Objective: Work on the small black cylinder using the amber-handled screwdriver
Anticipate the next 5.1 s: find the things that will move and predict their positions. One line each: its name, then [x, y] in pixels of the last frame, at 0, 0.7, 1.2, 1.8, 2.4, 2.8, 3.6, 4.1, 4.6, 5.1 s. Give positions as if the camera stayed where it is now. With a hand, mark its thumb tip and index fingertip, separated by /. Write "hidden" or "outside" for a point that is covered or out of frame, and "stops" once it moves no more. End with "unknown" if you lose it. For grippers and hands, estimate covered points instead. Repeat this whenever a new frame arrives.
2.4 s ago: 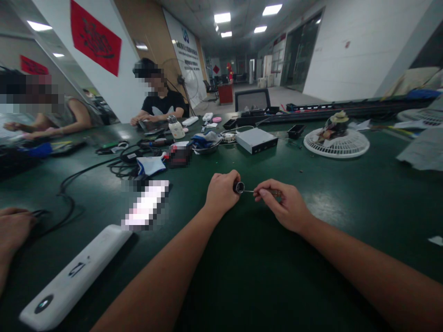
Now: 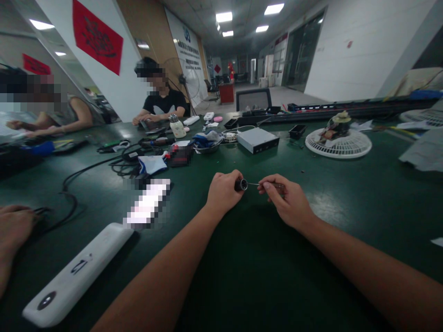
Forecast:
left hand: [241, 187]/[242, 182] [247, 186]/[241, 186] [249, 188]/[241, 187] stops
right hand: [264, 185]/[258, 185] [265, 186]/[259, 185] [269, 182]/[263, 186] [277, 181]/[269, 184] [267, 185]/[261, 187] [269, 185]/[264, 188] [269, 186]/[263, 188] stops

